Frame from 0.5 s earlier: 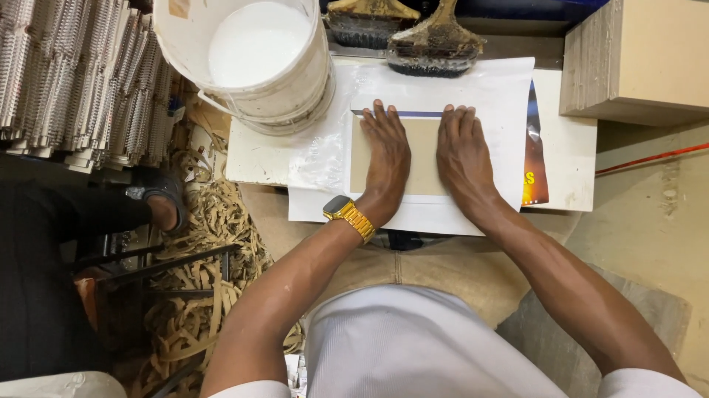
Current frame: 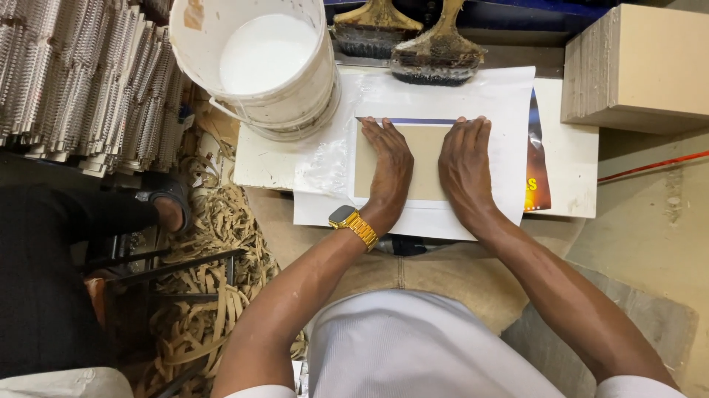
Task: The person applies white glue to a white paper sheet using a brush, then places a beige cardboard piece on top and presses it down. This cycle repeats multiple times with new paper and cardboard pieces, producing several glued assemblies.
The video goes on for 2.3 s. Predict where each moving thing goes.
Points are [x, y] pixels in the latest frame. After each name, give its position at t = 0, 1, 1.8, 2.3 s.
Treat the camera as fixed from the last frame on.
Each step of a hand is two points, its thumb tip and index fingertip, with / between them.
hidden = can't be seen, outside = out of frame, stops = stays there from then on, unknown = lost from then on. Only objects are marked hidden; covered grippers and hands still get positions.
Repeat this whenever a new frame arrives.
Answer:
beige cardboard with glued paper cover: [417, 161] [412, 164] [433, 175] [430, 190]
left hand: [387, 154]/[384, 125] [425, 203]/[437, 188] [384, 184]/[378, 152] [415, 152]/[435, 142]
right hand: [462, 156]/[461, 126] [416, 112]/[431, 103] [477, 193]/[468, 177] [470, 173]/[465, 134]

